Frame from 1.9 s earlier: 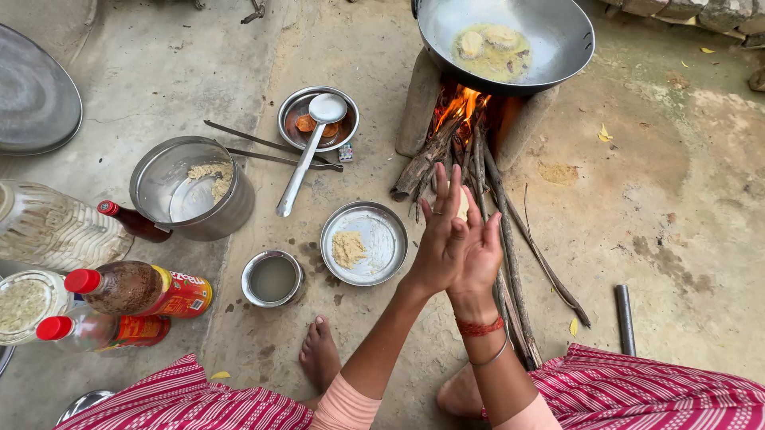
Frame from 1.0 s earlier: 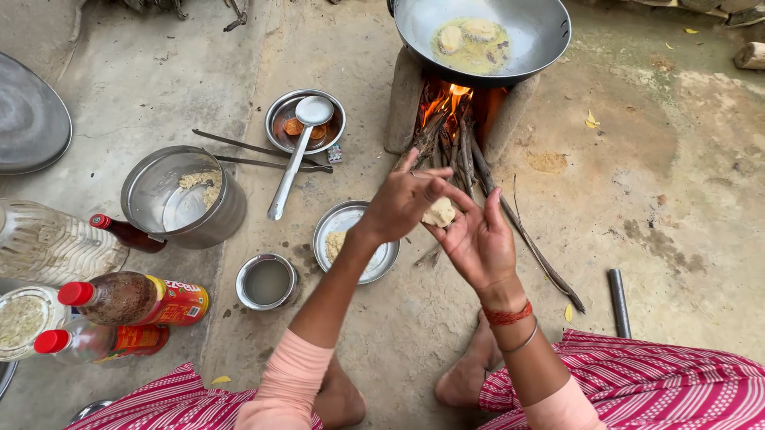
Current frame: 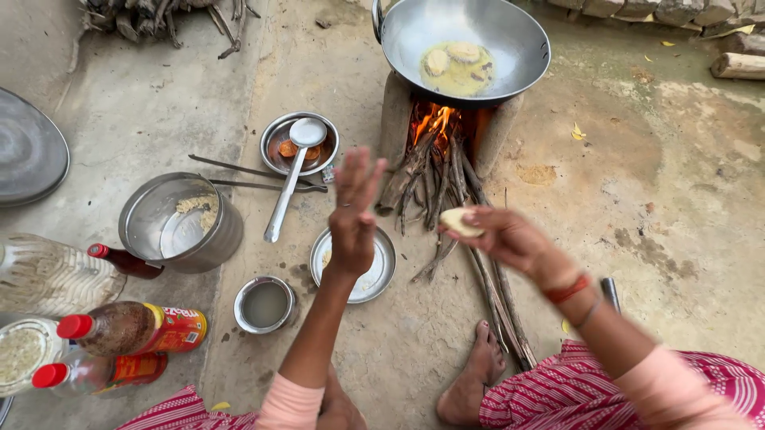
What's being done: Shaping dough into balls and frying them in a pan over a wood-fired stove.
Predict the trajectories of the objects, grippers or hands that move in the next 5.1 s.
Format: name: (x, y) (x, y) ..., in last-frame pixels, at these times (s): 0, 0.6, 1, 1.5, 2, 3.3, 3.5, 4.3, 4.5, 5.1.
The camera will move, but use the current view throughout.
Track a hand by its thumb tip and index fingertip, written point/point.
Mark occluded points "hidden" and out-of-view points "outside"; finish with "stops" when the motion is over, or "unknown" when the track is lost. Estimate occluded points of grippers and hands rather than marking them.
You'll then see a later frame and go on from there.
pale dough patty: (460, 222) (488, 47) (462, 74) (472, 58) stops
left hand: (366, 213)/(382, 164) (333, 196)/(345, 178) (328, 198)/(336, 184) (318, 197)/(324, 185) (338, 249)/(342, 238) (281, 262)/(281, 292) (283, 266)/(288, 285) (330, 270)/(312, 261) (334, 287)/(322, 280) (333, 287)/(326, 283)
right hand: (466, 215)/(452, 211) (486, 52)/(480, 42) (463, 85)/(453, 76) outside (416, 247)/(393, 242) (345, 246)/(347, 245) (353, 243)/(353, 245) (378, 244)/(369, 236) (369, 272)/(347, 263) (352, 265)/(349, 263)

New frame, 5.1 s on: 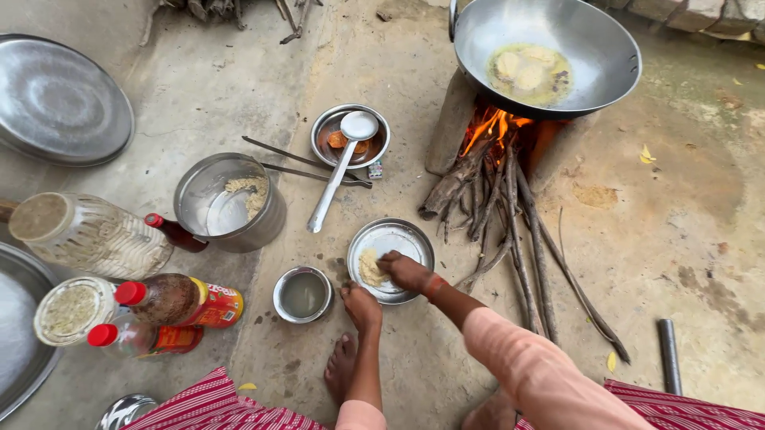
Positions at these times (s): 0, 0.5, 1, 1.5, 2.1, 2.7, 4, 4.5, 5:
pale dough patty: hidden hidden hidden (405, 249) (412, 248) (405, 235) (420, 231) (430, 228) (438, 231)
left hand: (361, 288)/(355, 282) (365, 285)/(364, 284) (369, 277)/(366, 274) (370, 273)/(369, 273) (370, 274)/(368, 271) (383, 242)/(391, 232) (403, 230)/(425, 216) (393, 226)/(429, 212) (412, 229)/(437, 215)
right hand: (382, 269)/(379, 266) (400, 277)/(391, 268) (405, 267)/(404, 263) (398, 237)/(402, 238) (417, 256)/(412, 249) (412, 228)/(406, 223) (429, 247)/(427, 218) (460, 231)/(439, 208) (437, 243)/(443, 218)

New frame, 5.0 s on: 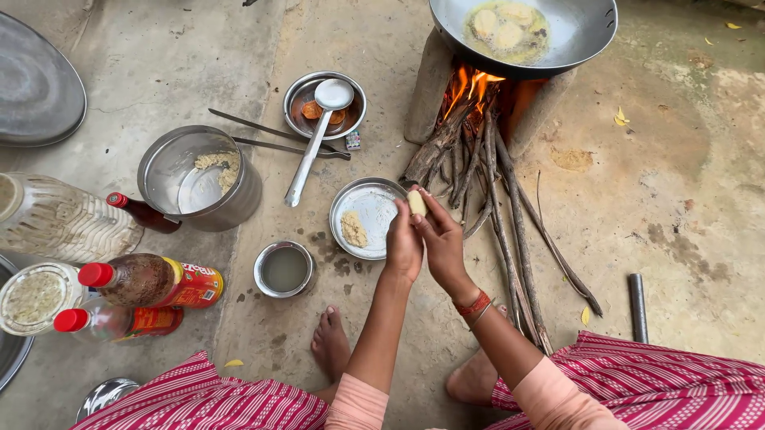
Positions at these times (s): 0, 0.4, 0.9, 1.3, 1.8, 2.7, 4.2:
pale dough patty: (416, 203) (420, 198) (410, 198) (409, 198) (414, 191) (409, 192) (425, 220)
left hand: (390, 202)/(415, 188) (405, 204)/(408, 178) (359, 209)/(400, 178) (356, 212)/(401, 184) (364, 212)/(405, 185) (363, 212)/(399, 182) (386, 212)/(433, 204)
right hand: (415, 216)/(421, 190) (429, 209)/(424, 192) (432, 209)/(421, 179) (411, 220)/(427, 173) (413, 231)/(410, 195) (403, 245)/(408, 197) (469, 188)/(414, 199)

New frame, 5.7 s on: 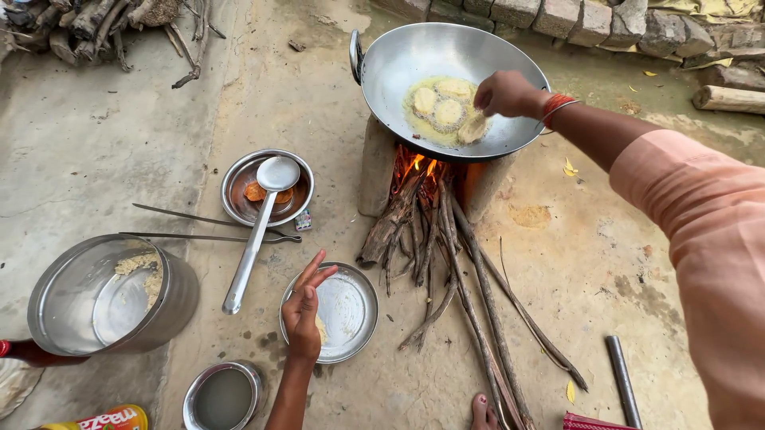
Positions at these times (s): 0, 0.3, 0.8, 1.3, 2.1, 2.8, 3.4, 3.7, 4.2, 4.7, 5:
pale dough patty: (473, 127) (466, 109) stops
pale dough patty: hidden hidden hidden hidden (346, 282) (345, 282) (341, 276) (340, 275) (341, 281) (346, 279) (354, 267)
left hand: (307, 287)/(330, 269) (311, 293)/(327, 274) (324, 310)/(313, 289) (325, 321)/(297, 289) (352, 309)/(339, 310) (347, 314)/(340, 312) stops
right hand: (483, 114)/(476, 106) (571, 18)/(560, 18) (386, 312)/(367, 300) (306, 277)/(302, 268) (352, 279)/(349, 279) (353, 284)/(347, 281) (349, 285)/(330, 260) (343, 274)/(340, 267) (344, 284)/(344, 277) (358, 286)/(357, 281) (349, 260)/(350, 259)

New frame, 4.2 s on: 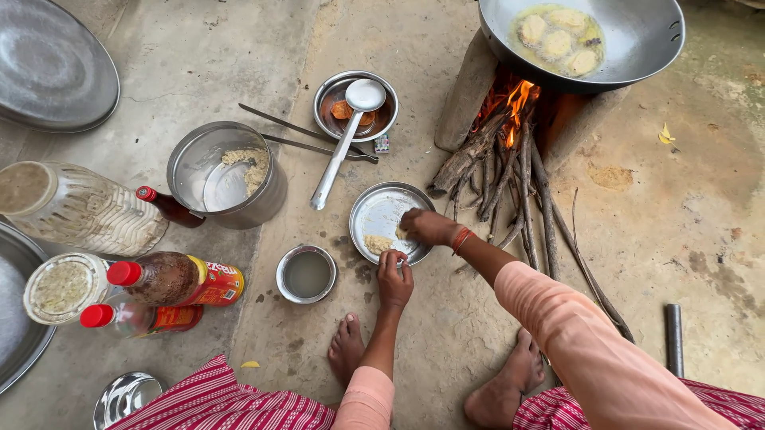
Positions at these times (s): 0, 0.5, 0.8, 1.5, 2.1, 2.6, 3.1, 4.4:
pale dough patty: (403, 232) (404, 232) (416, 222) (403, 238) (403, 230) (399, 229) (391, 208) (474, 219)
left hand: (404, 264)/(403, 259) (405, 262)/(404, 258) (402, 260)/(402, 255) (286, 182)/(254, 172) (378, 248)/(376, 242) (381, 264)/(376, 241) (382, 255)/(376, 240) (454, 218)/(463, 200)
right hand: (405, 235)/(406, 229) (415, 241)/(414, 237) (412, 213)/(413, 214) (408, 233)/(410, 228) (401, 218)/(404, 215) (400, 205)/(404, 196) (392, 212)/(385, 203) (480, 228)/(482, 204)

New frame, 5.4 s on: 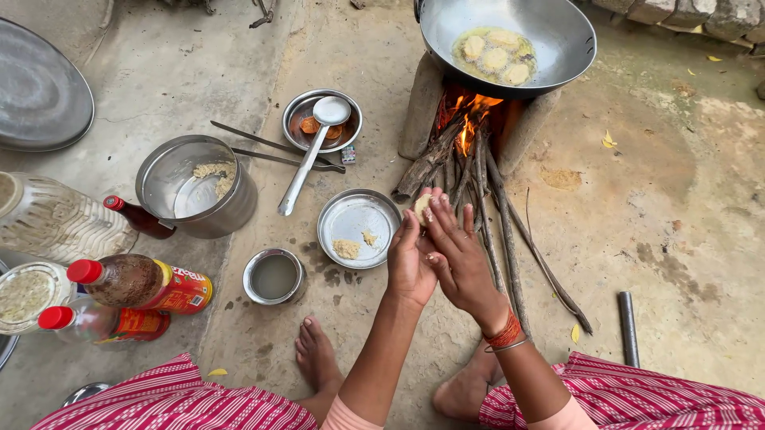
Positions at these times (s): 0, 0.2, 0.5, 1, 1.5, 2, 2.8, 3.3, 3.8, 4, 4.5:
pale dough patty: (423, 208) (421, 209) (425, 204) (428, 206) (432, 207) (406, 231) (437, 213) (453, 223) (436, 247) (435, 240) (454, 225)
left hand: (410, 212)/(428, 190) (399, 210)/(423, 188) (408, 209)/(427, 184) (419, 211)/(435, 190) (411, 206)/(439, 188) (392, 221)/(405, 212) (397, 207)/(434, 189) (417, 227)/(440, 193) (388, 213)/(444, 235) (384, 201)/(445, 228) (437, 266)/(454, 205)
right hand: (430, 252)/(428, 210) (428, 258)/(426, 215) (427, 263)/(424, 217) (439, 240)/(431, 197) (435, 263)/(434, 215) (394, 215)/(384, 174) (433, 257)/(432, 208) (500, 233)/(462, 208) (485, 223)/(435, 223) (484, 212)/(427, 219) (504, 200)/(445, 204)

